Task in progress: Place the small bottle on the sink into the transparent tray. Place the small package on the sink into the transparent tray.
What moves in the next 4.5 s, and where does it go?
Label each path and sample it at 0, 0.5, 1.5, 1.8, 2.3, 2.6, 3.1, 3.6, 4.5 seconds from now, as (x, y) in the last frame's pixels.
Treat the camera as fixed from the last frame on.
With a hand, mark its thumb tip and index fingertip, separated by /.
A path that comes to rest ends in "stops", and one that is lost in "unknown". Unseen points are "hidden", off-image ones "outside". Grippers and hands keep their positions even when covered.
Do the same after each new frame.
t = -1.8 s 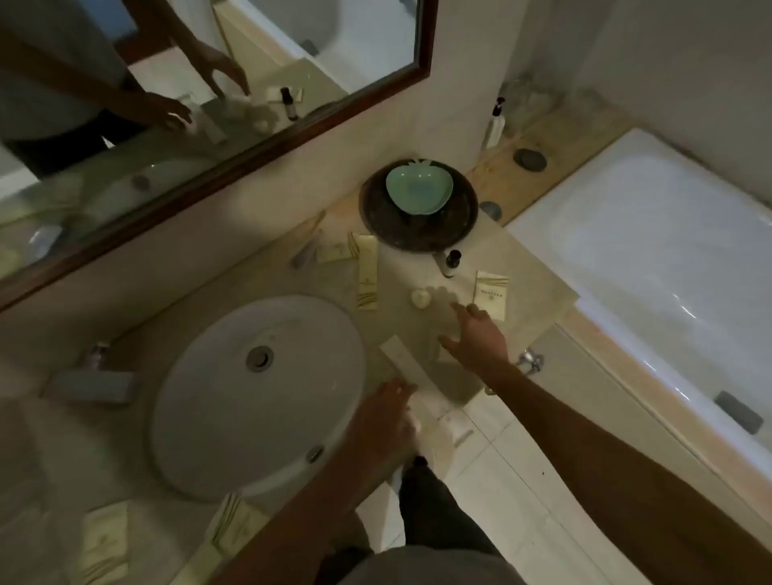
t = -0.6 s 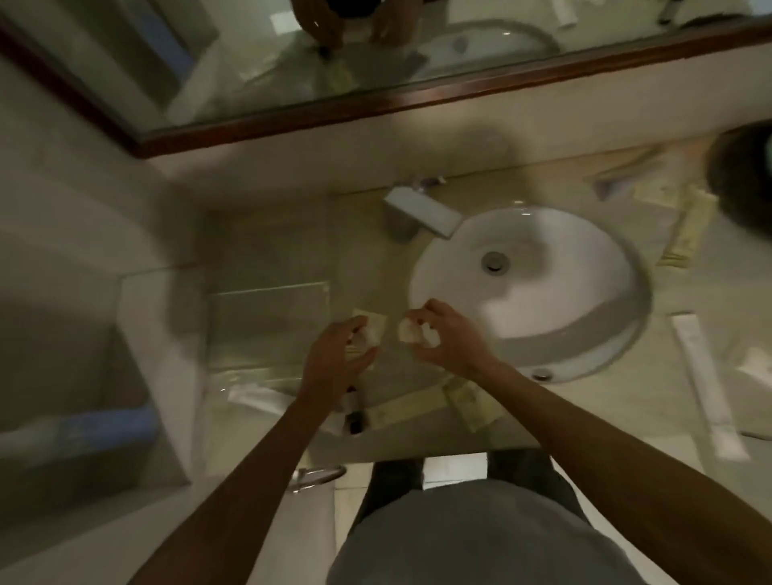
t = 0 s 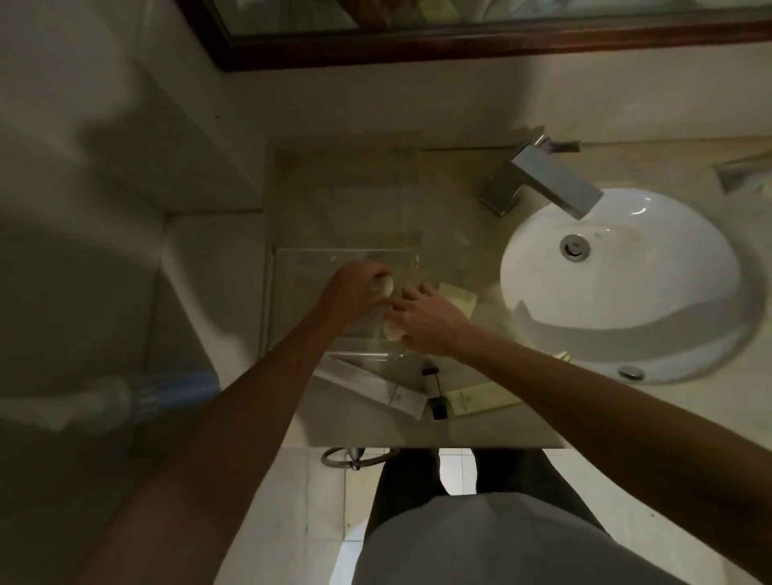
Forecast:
white heart-shaped soap: (384, 286) (393, 289) (399, 302) stops
small dark bottle with beige label: (435, 393) (435, 393) (438, 405) (441, 379) (390, 275) (391, 273) (389, 279) (389, 279) (384, 283)
long yellow packet: (480, 397) (480, 397) (480, 397) (480, 397) (480, 397) (480, 397) (482, 398) (358, 327) (333, 325)
left hand: (387, 298)/(384, 274) (393, 297)/(395, 280) (420, 400)/(446, 383) (420, 377)/(436, 364) (367, 282)/(371, 276) (373, 282)/(374, 274) (473, 409)/(467, 392) (323, 321)/(323, 323) (381, 318)/(383, 304)
right hand: (401, 335)/(383, 307) (400, 337)/(384, 310) (475, 369)/(467, 355) (487, 335)/(476, 317) (454, 357)/(447, 343) (467, 366)/(462, 353) (501, 410)/(495, 387) (395, 318)/(393, 321) (391, 288)/(392, 279)

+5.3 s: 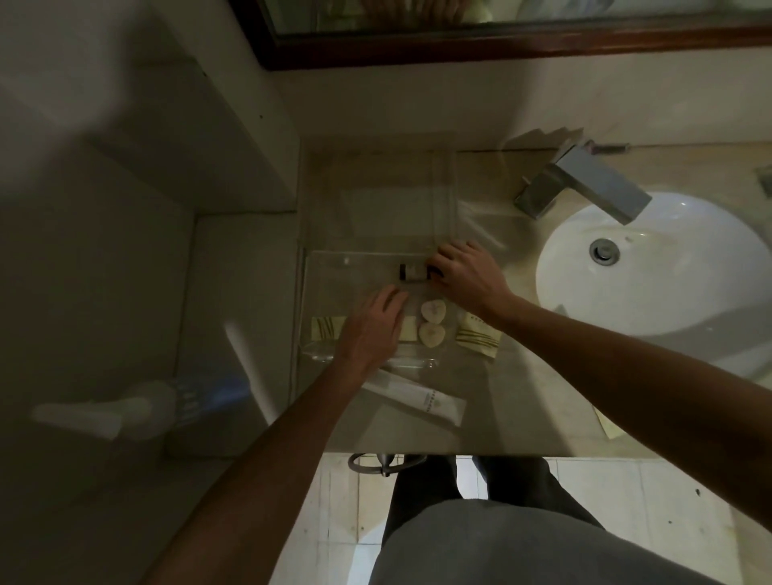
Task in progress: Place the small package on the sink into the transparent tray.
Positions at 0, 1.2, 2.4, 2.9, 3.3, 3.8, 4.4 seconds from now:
small dark bottle with white label: hidden outside hidden (528, 292) (414, 285) (414, 286) (422, 288)
razor in translucent wrapper: outside outside (736, 233) (438, 277) (367, 283) (361, 281) (350, 277)
left hand: (401, 313)/(403, 290) outside (706, 249)/(730, 208) (411, 298)/(422, 266) (345, 303)/(354, 277) (355, 299)/(361, 267) (379, 314)/(395, 284)
right hand: (431, 277)/(431, 263) outside outside (541, 306)/(529, 295) (416, 295)/(411, 284) (423, 296)/(425, 283) (459, 301)/(462, 290)

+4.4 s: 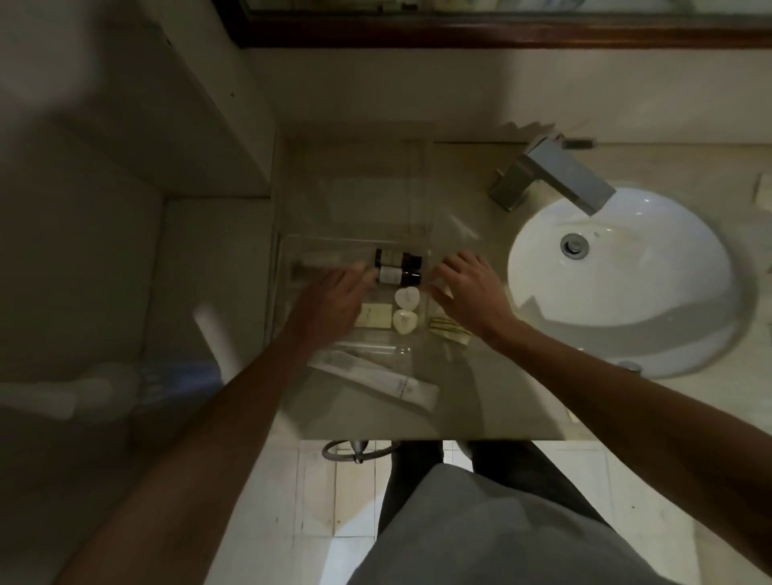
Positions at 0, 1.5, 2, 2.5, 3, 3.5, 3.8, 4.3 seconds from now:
long yellow packet: hidden outside outside (648, 295) (360, 297) (349, 293) (335, 298) (338, 294)
clear packet with white square: outside outside outside (720, 325) (447, 285) (380, 277) (345, 272) (340, 266)
left hand: (353, 300)/(370, 270) outside outside (640, 289)/(627, 277) (338, 294)/(335, 281) (320, 289)/(319, 283) (321, 315)/(316, 311) (317, 312)/(324, 302)
right hand: (432, 288)/(436, 277) outside outside (722, 330)/(727, 319) (452, 306)/(447, 290) (389, 294)/(382, 281) (349, 296)/(348, 257) (356, 289)/(358, 258)

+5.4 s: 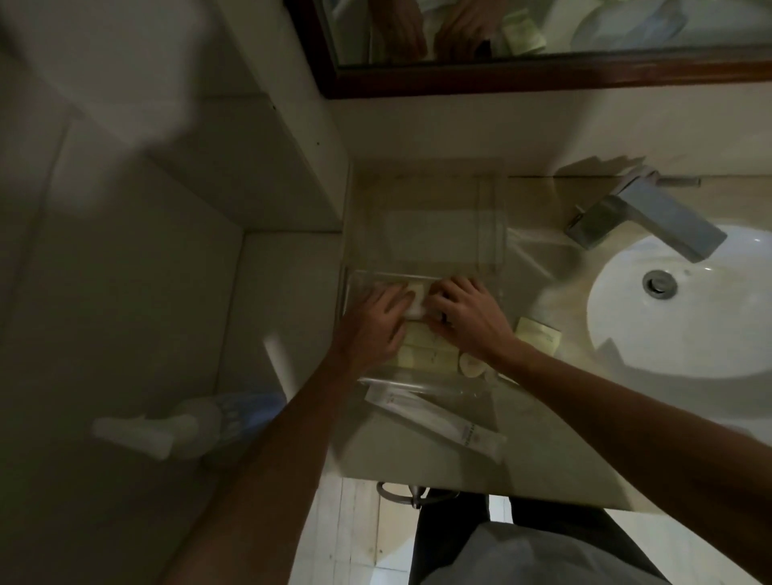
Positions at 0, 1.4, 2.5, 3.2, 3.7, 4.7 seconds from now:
small yellow striped sachet: (536, 341) (580, 397) (407, 346) hidden hidden hidden
small yellow striped sachet: hidden (596, 441) (429, 353) hidden hidden hidden
left hand: (400, 324)/(407, 295) (547, 425)/(570, 379) (400, 379)/(397, 329) (405, 353)/(403, 299) (427, 347)/(404, 299) outside
right hand: (430, 318)/(431, 307) (625, 479)/(611, 423) (426, 388)/(432, 327) (473, 397)/(474, 359) (486, 382)/(485, 345) outside

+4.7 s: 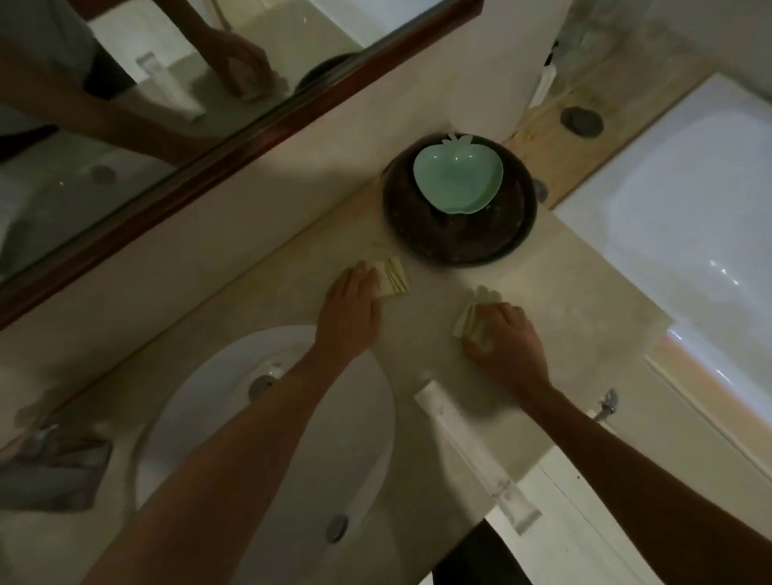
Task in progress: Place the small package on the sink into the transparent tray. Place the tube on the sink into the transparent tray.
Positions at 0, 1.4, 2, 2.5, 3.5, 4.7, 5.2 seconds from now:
small yellow striped sachet: (385, 279) (386, 322) (408, 360) outside outside outside hidden
small yellow striped sachet: (474, 320) (395, 321) (414, 356) outside hidden outside hidden
long white tube packet: (476, 456) (476, 456) (438, 440) outside outside outside outside
left hand: (374, 302)/(368, 273) (396, 345)/(363, 278) (398, 372)/(399, 326) outside outside outside outside
right hand: (466, 343)/(479, 309) (393, 346)/(401, 295) (420, 448)/(425, 428) outside outside outside outside

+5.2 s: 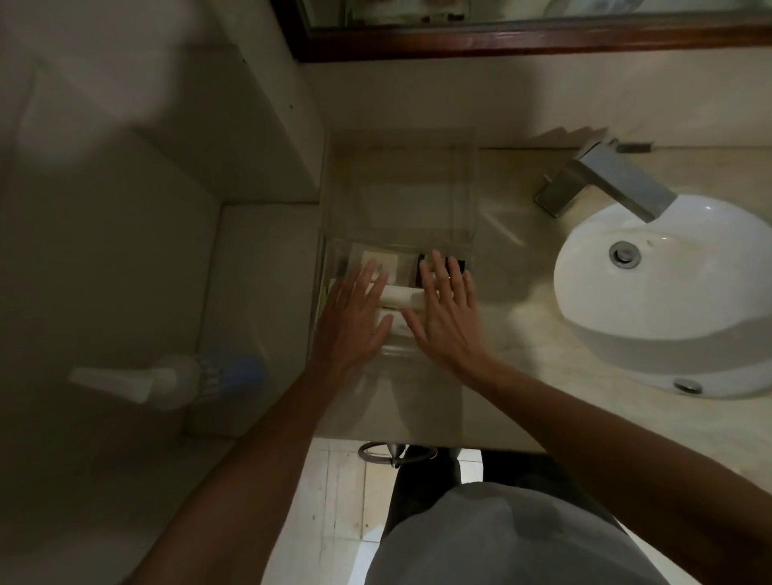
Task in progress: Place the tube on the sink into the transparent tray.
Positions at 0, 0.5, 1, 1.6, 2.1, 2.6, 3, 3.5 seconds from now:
transparent plastic tray: (397, 299) (397, 299) (397, 299) (396, 294) (400, 264) (398, 232) (399, 203) (401, 184)
left hand: (390, 315)/(381, 272) (394, 311)/(358, 273) (397, 321)/(345, 269) (377, 348)/(323, 274) (380, 316)/(327, 247) (360, 280)/(351, 264) (358, 257)/(348, 233) (362, 237)/(357, 214)
right hand: (405, 307)/(428, 263) (401, 301)/(426, 260) (419, 312)/(461, 263) (429, 346)/(469, 282) (434, 311)/(470, 246) (437, 283)/(457, 253) (439, 251)/(467, 222) (436, 234)/(467, 194)

